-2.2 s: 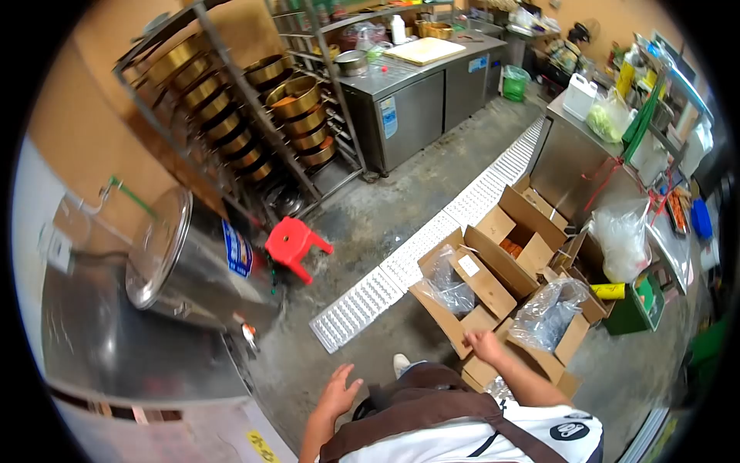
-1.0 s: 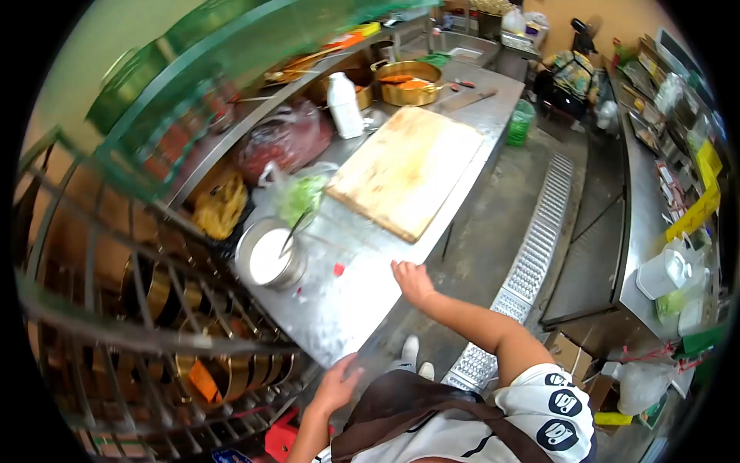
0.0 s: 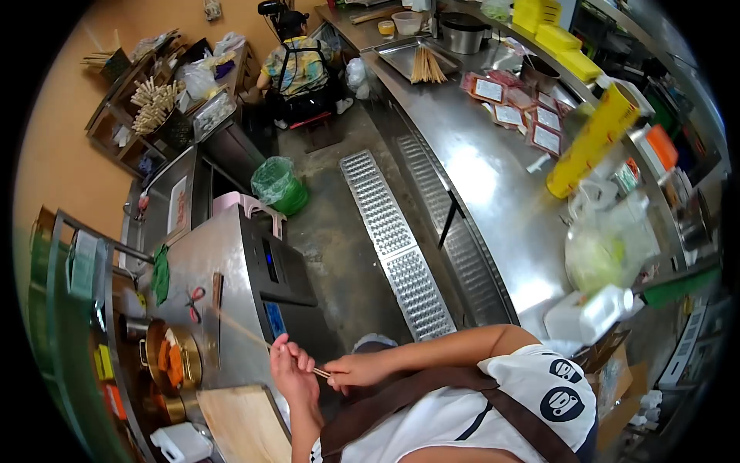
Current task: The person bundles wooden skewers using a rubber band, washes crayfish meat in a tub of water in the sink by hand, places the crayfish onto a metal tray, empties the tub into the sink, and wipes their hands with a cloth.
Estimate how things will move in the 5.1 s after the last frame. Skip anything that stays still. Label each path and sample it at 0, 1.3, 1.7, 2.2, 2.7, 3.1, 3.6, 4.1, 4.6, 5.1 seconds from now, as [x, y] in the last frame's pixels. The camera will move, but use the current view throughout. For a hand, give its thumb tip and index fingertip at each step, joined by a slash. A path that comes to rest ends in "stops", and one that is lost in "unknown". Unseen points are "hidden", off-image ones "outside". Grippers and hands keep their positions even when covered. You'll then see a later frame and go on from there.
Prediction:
bundle of wooden skewers: [425, 65] [387, 53] [265, 96] [224, 132] [227, 137] [223, 138] [235, 127] [214, 116] [196, 119] [213, 117]
left hand: [278, 347]/[281, 336] [292, 62]/[299, 62] [251, 63]/[251, 64] [212, 85]/[213, 86] [210, 81]/[211, 84] [209, 82]/[210, 83] [222, 90]/[223, 96] [214, 83]/[212, 86] [204, 80]/[204, 84] [213, 81]/[212, 84]
right hand: [331, 378]/[324, 373] [354, 49]/[357, 52] [250, 69]/[251, 71] [214, 82]/[220, 78] [206, 84]/[206, 83] [215, 75]/[213, 77] [201, 100]/[200, 101] [193, 92]/[189, 92] [193, 89]/[192, 91] [206, 82]/[205, 83]

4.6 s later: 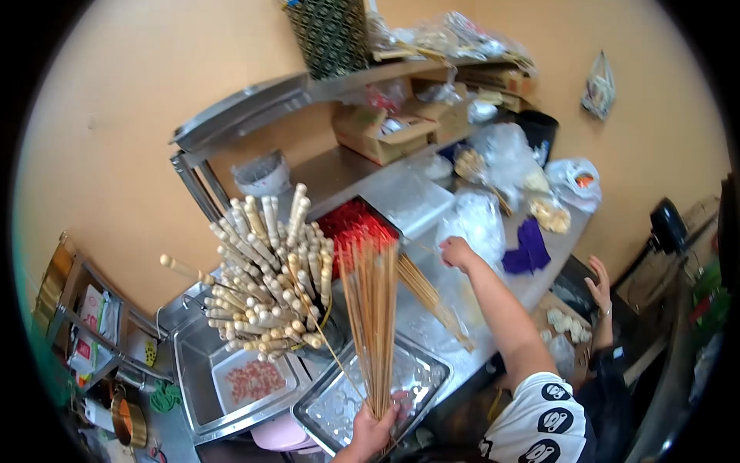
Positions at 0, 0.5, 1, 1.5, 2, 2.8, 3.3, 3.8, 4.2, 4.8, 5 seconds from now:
bundle of wooden skewers: [373, 330] [385, 382] [361, 420] [311, 442] [343, 459] outside outside outside outside outside outside
thin wooden skewer: [425, 250] [399, 357] hidden hidden hidden hidden hidden hidden hidden hidden hidden
left hand: [395, 406]/[395, 398] [400, 431]/[399, 424] outside outside outside outside outside outside outside outside outside
right hand: [442, 256]/[438, 252] [405, 397]/[414, 378] outside outside outside outside outside outside outside outside outside

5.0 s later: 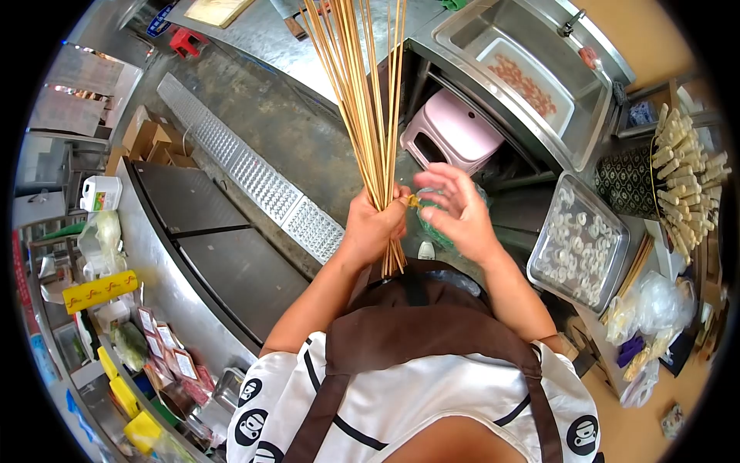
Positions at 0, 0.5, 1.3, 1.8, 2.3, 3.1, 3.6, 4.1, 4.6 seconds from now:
bundle of wooden skewers: [367, 127] [371, 127] [357, 127] [368, 132] [311, 139] [329, 129] [363, 125] [275, 159] [258, 169]
yellow rubber band: [412, 201] [409, 210] [408, 198] [422, 239] hidden hidden hidden [321, 239] hidden
left hand: [404, 200]/[399, 194] [397, 208]/[392, 199] [397, 198]/[394, 194] [398, 202]/[399, 203] [349, 195]/[346, 192] [318, 244]/[304, 236] [315, 249]/[313, 248] [329, 258]/[317, 227] [344, 228]/[350, 209]
right hand: [430, 203]/[431, 183] [436, 191]/[432, 177] [426, 184]/[426, 168] [425, 234]/[413, 238] [376, 255]/[368, 242] [310, 215]/[306, 221] [326, 187]/[322, 199] [323, 242]/[322, 244] [337, 257]/[337, 261]

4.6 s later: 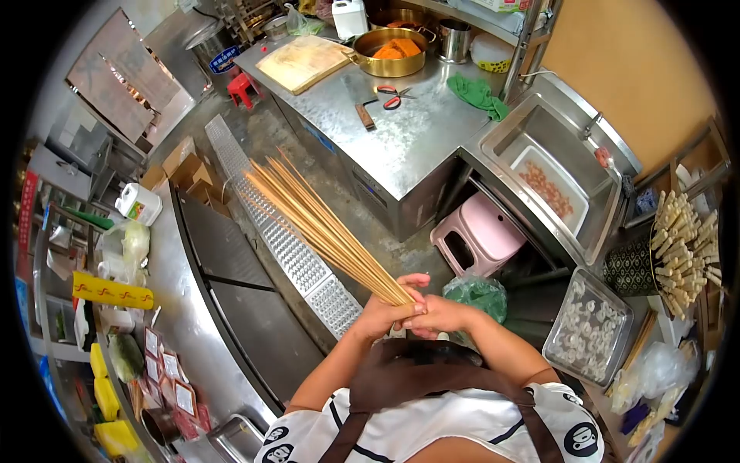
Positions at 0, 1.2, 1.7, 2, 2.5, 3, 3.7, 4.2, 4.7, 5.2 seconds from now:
bundle of wooden skewers: [335, 243] [365, 178] [424, 128] [425, 94] [421, 89] stops
metal tray of peeled shrimp: [587, 328] [587, 328] [587, 328] [587, 328] [587, 328] [587, 328] [584, 325] [569, 297] [537, 217] [524, 148]
left hand: [416, 305]/[420, 291] [459, 224]/[456, 211] [466, 156]/[462, 148] [442, 123]/[432, 98] [495, 160]/[500, 158] [555, 278]/[549, 275] [557, 308]/[561, 306] [525, 278]/[532, 275] [484, 205]/[492, 202] [463, 171]/[466, 166]
right hand: [405, 329]/[401, 333] [462, 245]/[466, 226] [487, 203]/[488, 189] [519, 201]/[524, 197] [586, 262]/[589, 270] [585, 379]/[577, 380] [584, 380]/[586, 381] [574, 362]/[577, 363] [566, 283]/[568, 284] [569, 169]/[582, 164]

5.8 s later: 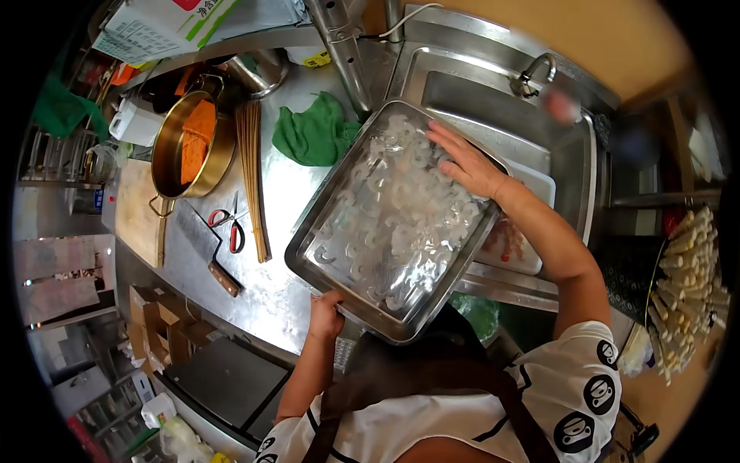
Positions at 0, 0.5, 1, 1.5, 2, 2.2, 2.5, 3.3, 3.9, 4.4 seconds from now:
metal tray of peeled shrimp: [395, 221] [401, 205] [409, 216] [433, 203] [432, 194] [430, 188] [431, 185] [430, 184] [426, 193] [428, 201]
left hand: [341, 295]/[341, 282] [349, 288]/[345, 269] [355, 300]/[354, 283] [376, 286]/[375, 266] [381, 273]/[380, 251] [378, 271]/[376, 250] [377, 268]/[375, 247] [376, 233]/[383, 231] [378, 218]/[384, 217] [397, 195]/[401, 195]
right hand: [442, 164]/[431, 135] [428, 160]/[419, 126] [429, 158]/[416, 129] [449, 143]/[435, 123] [452, 141]/[438, 122] [451, 141]/[437, 122] [448, 141]/[436, 122] [442, 140]/[429, 122] [439, 145]/[426, 130] [438, 149]/[424, 135]

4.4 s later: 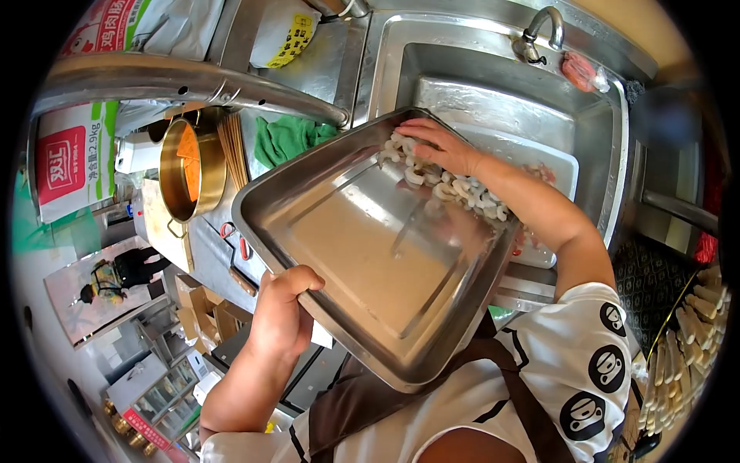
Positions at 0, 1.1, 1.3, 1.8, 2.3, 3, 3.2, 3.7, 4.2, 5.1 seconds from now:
metal tray of peeled shrimp: [377, 243] [374, 252] [376, 255] [373, 263] [310, 373] outside outside outside outside hidden
empty metal tray: hidden hidden hidden hidden outside outside outside outside [352, 462] [355, 394]
left hand: [314, 272]/[321, 268] [308, 264]/[319, 272] [309, 265]/[318, 269] [297, 304]/[298, 314] [301, 408]/[291, 389] outside outside outside outside [319, 454]/[316, 438]
right hand: [414, 151]/[400, 131] [414, 161]/[400, 143] [413, 164]/[400, 145] [407, 179]/[392, 159] [260, 323]/[237, 302] [265, 459]/[258, 457] [272, 441]/[274, 435] [368, 454]/[365, 453] [325, 441]/[323, 437] [415, 403]/[414, 391]

